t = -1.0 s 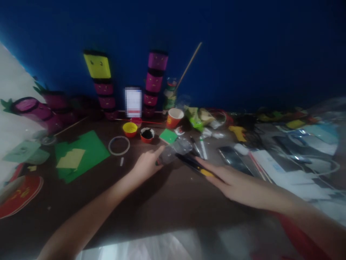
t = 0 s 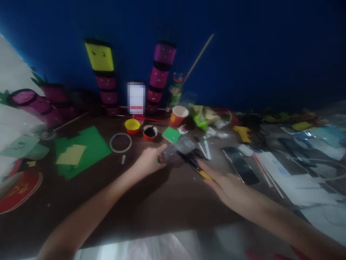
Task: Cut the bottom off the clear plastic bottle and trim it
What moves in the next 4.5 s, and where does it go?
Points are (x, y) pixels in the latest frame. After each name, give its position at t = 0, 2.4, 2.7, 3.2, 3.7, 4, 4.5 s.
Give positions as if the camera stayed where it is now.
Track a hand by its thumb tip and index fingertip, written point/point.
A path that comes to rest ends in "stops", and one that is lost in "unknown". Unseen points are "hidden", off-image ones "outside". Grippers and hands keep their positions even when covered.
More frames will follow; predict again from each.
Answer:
clear plastic bottle: (177, 151) (175, 139) (170, 133) (164, 134) (161, 134) (157, 135) (168, 146)
black and yellow utility knife: (197, 168) (252, 166) (238, 155) (230, 150) stops
black-handled scissors: hidden (195, 156) (195, 156) (195, 156) (206, 156) (207, 159) (206, 136)
left hand: (164, 164)/(167, 147) (170, 160)/(162, 137) (165, 155)/(154, 134) (164, 154)/(154, 135) (164, 154)/(150, 137) (163, 155)/(155, 142) (152, 155)/(143, 137)
right hand: (208, 178)/(196, 161) (238, 156)/(235, 167) (226, 153)/(220, 155) (210, 151)/(213, 147) (206, 162)/(206, 159) (188, 156)/(192, 154) (185, 156)/(187, 144)

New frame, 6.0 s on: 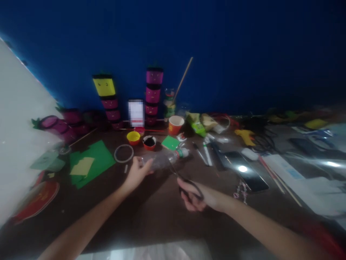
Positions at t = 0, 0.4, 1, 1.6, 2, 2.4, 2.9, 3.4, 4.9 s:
clear plastic bottle: (162, 160) (162, 159) (160, 158) (160, 158) (160, 158) (161, 157) (159, 157) (160, 157) (159, 154)
black-handled scissors: (184, 182) (178, 176) (172, 175) (173, 175) (173, 174) (173, 172) (173, 173) (173, 171) (175, 174)
left hand: (151, 158)/(143, 160) (152, 159)/(148, 159) (152, 164)/(146, 159) (152, 165)/(145, 159) (154, 167)/(146, 160) stops
right hand: (176, 176)/(187, 198) (167, 170)/(177, 188) (162, 172)/(175, 186) (164, 175)/(178, 187) (165, 172)/(177, 185) (164, 172)/(177, 185) (164, 174)/(178, 185) (164, 171)/(176, 182) (165, 173)/(182, 186)

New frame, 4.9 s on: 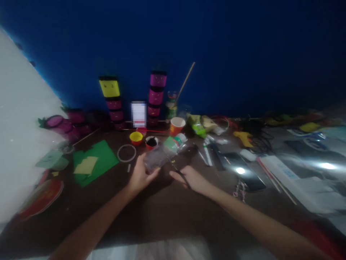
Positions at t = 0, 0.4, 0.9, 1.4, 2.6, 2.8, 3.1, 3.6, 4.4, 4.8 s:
left hand: (157, 168)/(146, 153) (157, 170)/(146, 155) (158, 171)/(149, 159) (158, 171)/(149, 157) (154, 168)/(147, 152) (154, 168)/(145, 152) (156, 171)/(146, 154) (156, 171)/(147, 155) (154, 167)/(148, 155) (156, 170)/(150, 159)
right hand: (169, 173)/(185, 185) (169, 172)/(185, 187) (171, 171)/(184, 183) (169, 167)/(184, 184) (171, 174)/(188, 188) (168, 169)/(185, 186) (168, 167)/(181, 184) (167, 168)/(180, 179) (168, 172)/(186, 183) (170, 171)/(187, 185)

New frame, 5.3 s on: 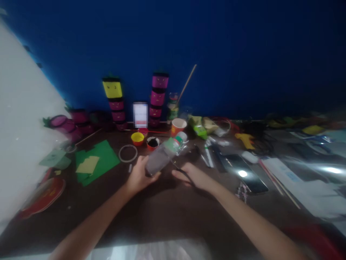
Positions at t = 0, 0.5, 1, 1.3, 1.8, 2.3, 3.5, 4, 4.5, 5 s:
black-handled scissors: (181, 171) (180, 173) (180, 168) (180, 168) (180, 171) (177, 178) (178, 176) (181, 179) (180, 178) (179, 175)
left hand: (158, 172)/(152, 160) (156, 171)/(152, 159) (158, 173)/(154, 159) (157, 173)/(154, 159) (154, 170)/(152, 157) (154, 165)/(148, 156) (155, 167)/(148, 157) (157, 170)/(150, 160) (157, 175)/(148, 159) (157, 171)/(148, 159)
right hand: (171, 171)/(188, 183) (171, 172)/(187, 185) (170, 169)/(184, 180) (172, 167)/(186, 181) (170, 172)/(187, 183) (168, 178)/(178, 185) (168, 178)/(185, 186) (172, 179)/(187, 188) (172, 184)/(184, 186) (171, 179)/(185, 184)

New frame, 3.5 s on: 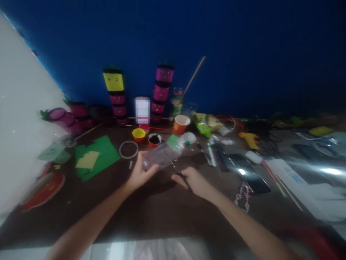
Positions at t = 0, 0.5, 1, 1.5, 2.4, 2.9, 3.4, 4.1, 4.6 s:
clear plastic bottle: (166, 153) (169, 157) (168, 157) (166, 155) (169, 159) (171, 160) (171, 160) (169, 157) (168, 156)
black-handled scissors: (180, 175) (183, 178) (182, 177) (181, 174) (183, 180) (185, 181) (183, 181) (181, 176) (181, 175)
left hand: (157, 165)/(149, 154) (159, 168)/(152, 158) (159, 173)/(149, 157) (158, 169)/(150, 156) (159, 175)/(150, 158) (160, 176)/(151, 158) (160, 176)/(152, 161) (160, 174)/(151, 159) (159, 171)/(150, 157)
right hand: (170, 177)/(187, 185) (174, 178)/(189, 187) (174, 183)/(186, 185) (173, 177)/(188, 183) (175, 184)/(186, 186) (175, 187)/(190, 188) (172, 188)/(187, 185) (174, 182)/(185, 185) (172, 178)/(189, 184)

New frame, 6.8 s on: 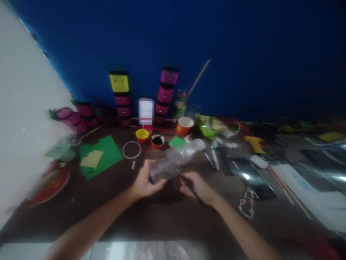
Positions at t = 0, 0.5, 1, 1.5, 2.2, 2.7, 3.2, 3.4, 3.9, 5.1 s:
clear plastic bottle: (174, 160) (172, 159) (172, 162) (173, 163) (174, 162) (177, 160) (178, 162) (179, 162) (179, 169) (160, 167)
black-handled scissors: (184, 179) (185, 178) (187, 185) (185, 181) (186, 181) (189, 182) (189, 182) (188, 182) (193, 193) (219, 157)
left hand: (164, 179)/(156, 163) (163, 176)/(155, 161) (162, 177)/(156, 158) (165, 181)/(160, 164) (165, 179)/(158, 164) (165, 180)/(159, 161) (167, 183)/(160, 163) (166, 182)/(160, 163) (168, 186)/(165, 166) (150, 169)/(149, 151)
right hand: (176, 188)/(187, 187) (176, 182)/(190, 188) (180, 187)/(191, 200) (178, 184)/(192, 194) (178, 184)/(190, 194) (180, 185)/(192, 194) (179, 186)/(190, 193) (178, 185)/(188, 194) (181, 191)/(195, 207) (208, 151)/(210, 149)

